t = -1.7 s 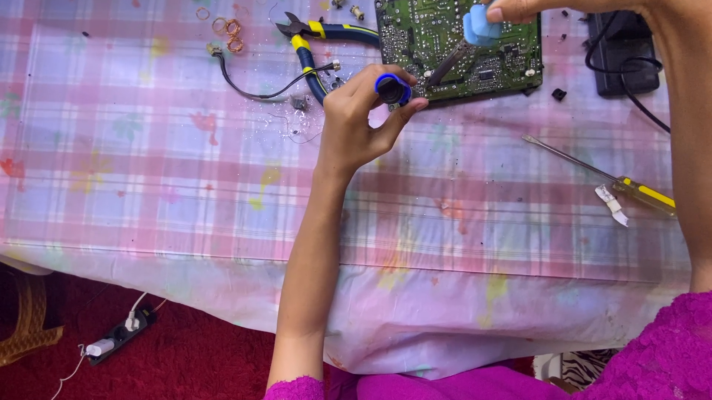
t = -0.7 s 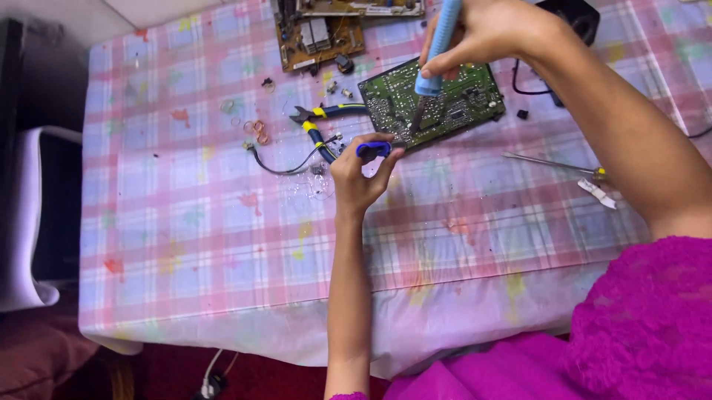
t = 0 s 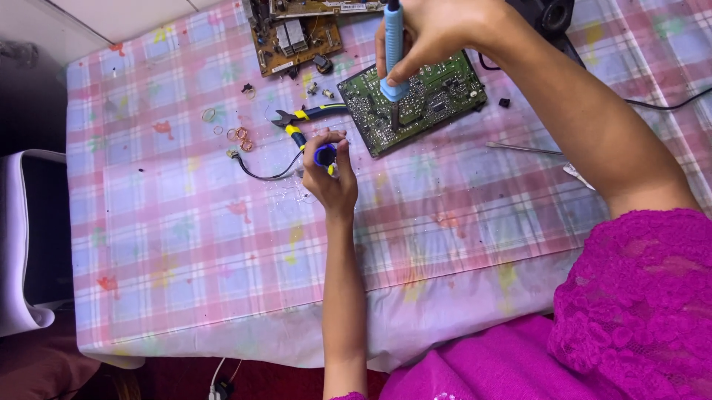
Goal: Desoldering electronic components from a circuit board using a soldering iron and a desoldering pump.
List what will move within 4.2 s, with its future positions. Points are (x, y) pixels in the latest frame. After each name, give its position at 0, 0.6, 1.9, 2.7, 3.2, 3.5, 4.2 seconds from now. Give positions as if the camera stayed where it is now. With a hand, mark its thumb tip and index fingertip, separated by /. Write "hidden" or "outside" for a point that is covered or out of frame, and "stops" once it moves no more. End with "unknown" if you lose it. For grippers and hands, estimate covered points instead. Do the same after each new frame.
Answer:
light blue soldering iron: (394, 76) (393, 73) (402, 73) (413, 69) (419, 83) (464, 91) (487, 90)
blue desoldering pump: (327, 158) (340, 162) (343, 157) (352, 143) (352, 148) (360, 149) (362, 147)
left hand: (341, 143)/(326, 138) (368, 148)/(343, 155) (359, 143)/(339, 135) (375, 144)/(354, 134) (373, 144)/(355, 136) (378, 145)/(360, 139) (379, 144)/(364, 138)
right hand: (392, 84)/(383, 75) (387, 81)/(383, 71) (396, 79)/(395, 68) (404, 66)/(408, 62) (413, 82)/(415, 74) (458, 88)/(466, 83) (490, 76)/(495, 80)

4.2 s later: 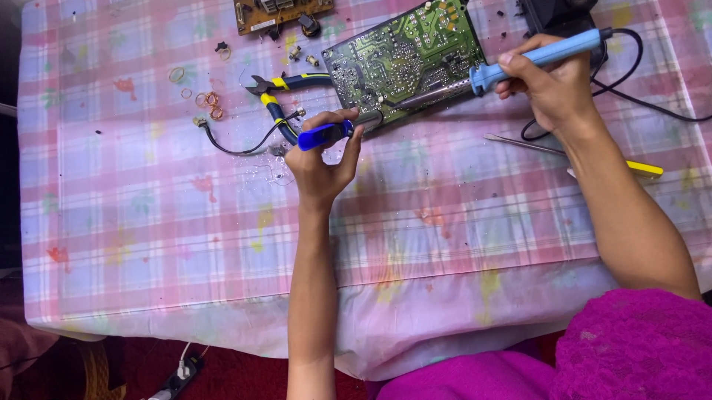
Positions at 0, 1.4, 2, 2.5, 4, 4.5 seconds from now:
light blue soldering iron: (494, 74) (490, 85) (489, 84) (487, 87) (384, 47) (396, 47)
blue desoldering pump: (339, 130) (318, 112) (321, 116) (332, 120) (331, 112) (328, 112)
left hand: (361, 128)/(342, 119) (343, 107)/(326, 99) (345, 114)/(328, 104) (356, 119)/(342, 108) (353, 117)/(339, 107) (350, 115)/(335, 102)
right hand: (498, 58)/(504, 64) (495, 71)/(501, 75) (497, 69)/(505, 74) (497, 70)/(505, 77) (375, 45)/(383, 40) (394, 50)/(389, 36)

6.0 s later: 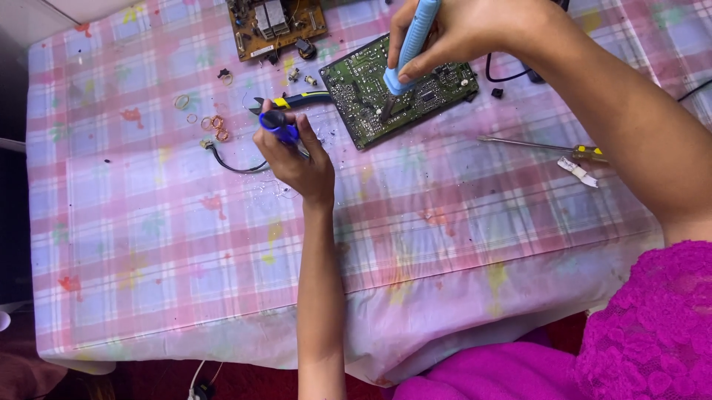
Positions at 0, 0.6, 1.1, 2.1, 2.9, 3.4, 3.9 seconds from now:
light blue soldering iron: (403, 71) (394, 73) (394, 74) (395, 68) (432, 79) (476, 104) (482, 100)
blue desoldering pump: (285, 130) (304, 145) (299, 152) (312, 123) (319, 121) (330, 121) (328, 121)
left hand: (302, 120)/(271, 112) (325, 160)/(312, 148) (310, 145)/(286, 145) (338, 123)/(309, 106) (341, 123)/(308, 110) (349, 121)/(318, 110) (347, 122)/(316, 112)
right hand: (403, 81)/(394, 70) (395, 84)/(387, 73) (396, 81)/(386, 66) (388, 69)/(386, 57) (429, 81)/(432, 68) (474, 101)/(480, 97) (479, 94)/(486, 91)

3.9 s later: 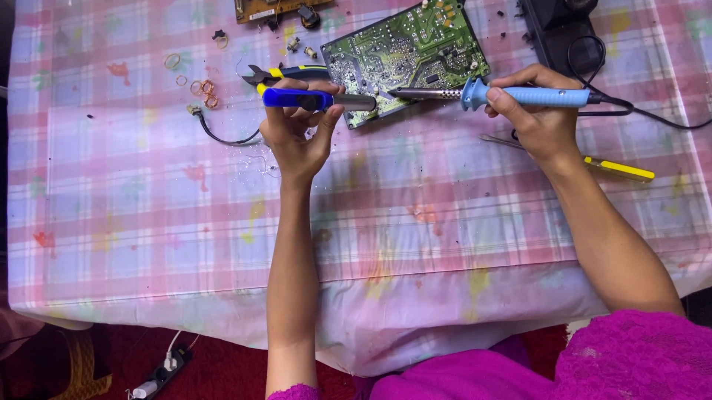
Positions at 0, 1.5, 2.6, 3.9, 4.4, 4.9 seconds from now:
light blue soldering iron: (489, 96) (491, 91) (495, 83) hidden hidden (382, 37)
blue desoldering pump: (317, 101) (323, 103) (327, 103) (321, 100) (339, 101) (336, 99)
left hand: (338, 104)/(305, 89) (350, 108)/(321, 92) (353, 109)/(325, 93) (347, 109)/(321, 90) (361, 113)/(333, 88) (356, 112)/(330, 85)
right hand: (487, 89)/(494, 87) (496, 82)/(504, 84) (502, 72)/(514, 77) unknown

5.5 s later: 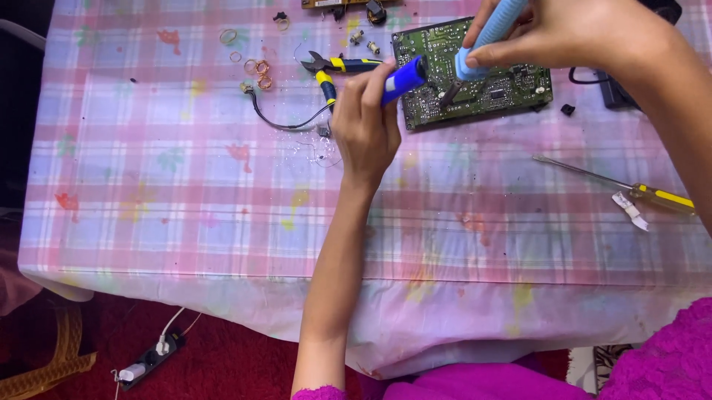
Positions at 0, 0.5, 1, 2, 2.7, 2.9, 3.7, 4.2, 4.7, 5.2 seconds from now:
light blue soldering iron: (476, 56) (475, 46) (483, 43) (533, 52) (506, 173) (495, 181) (497, 178) (498, 172) (518, 160) (520, 156)
blue desoldering pump: (392, 88) (392, 116) (398, 110) (397, 78) (399, 82) (400, 80) (398, 79) stops
left hand: (391, 90)/(387, 64) (434, 111)/(378, 127) (404, 112)/(381, 116) (422, 92)/(402, 66) (419, 97)/(405, 72) (424, 94)/(407, 72) (418, 99)/(393, 69) stops
right hand: (473, 62)/(470, 47) (465, 51)/(470, 40) (479, 45)/(481, 34) (528, 43)/(540, 38) (497, 184)/(508, 173) (486, 189)/(490, 188) (490, 192)/(492, 181) (493, 181)/(496, 174) (512, 163)/(522, 159) (519, 158)/(528, 155)

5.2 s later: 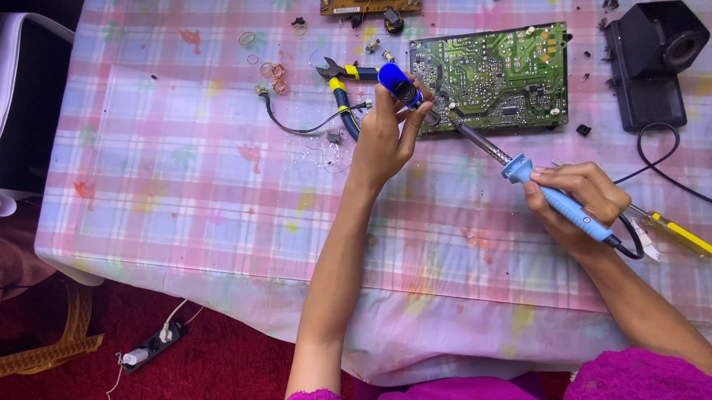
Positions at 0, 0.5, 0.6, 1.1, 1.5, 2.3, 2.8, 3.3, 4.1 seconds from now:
light blue soldering iron: (530, 178) (538, 171) (546, 159) (539, 92) (523, 128) (524, 171) (561, 140) (573, 136) (565, 141)
blue desoldering pump: (406, 91) (406, 91) (407, 91) (408, 89) (408, 91) (415, 92) (414, 98) (420, 99) (428, 100)
left hand: (427, 111)/(407, 87) (428, 112)/(404, 89) (428, 111)/(408, 88) (428, 109)/(407, 93) (429, 109)/(410, 93) (433, 111)/(414, 86) (431, 111)/(418, 88) (436, 113)/(423, 88) (443, 111)/(436, 93)
right hand: (528, 179)/(537, 177) (537, 173)/(547, 167) (546, 155)/(554, 156) (531, 84)/(545, 87) (510, 121)/(524, 123) (515, 176)/(526, 171) (566, 132)/(569, 134) (579, 124)/(584, 132) (569, 130)/(572, 133)

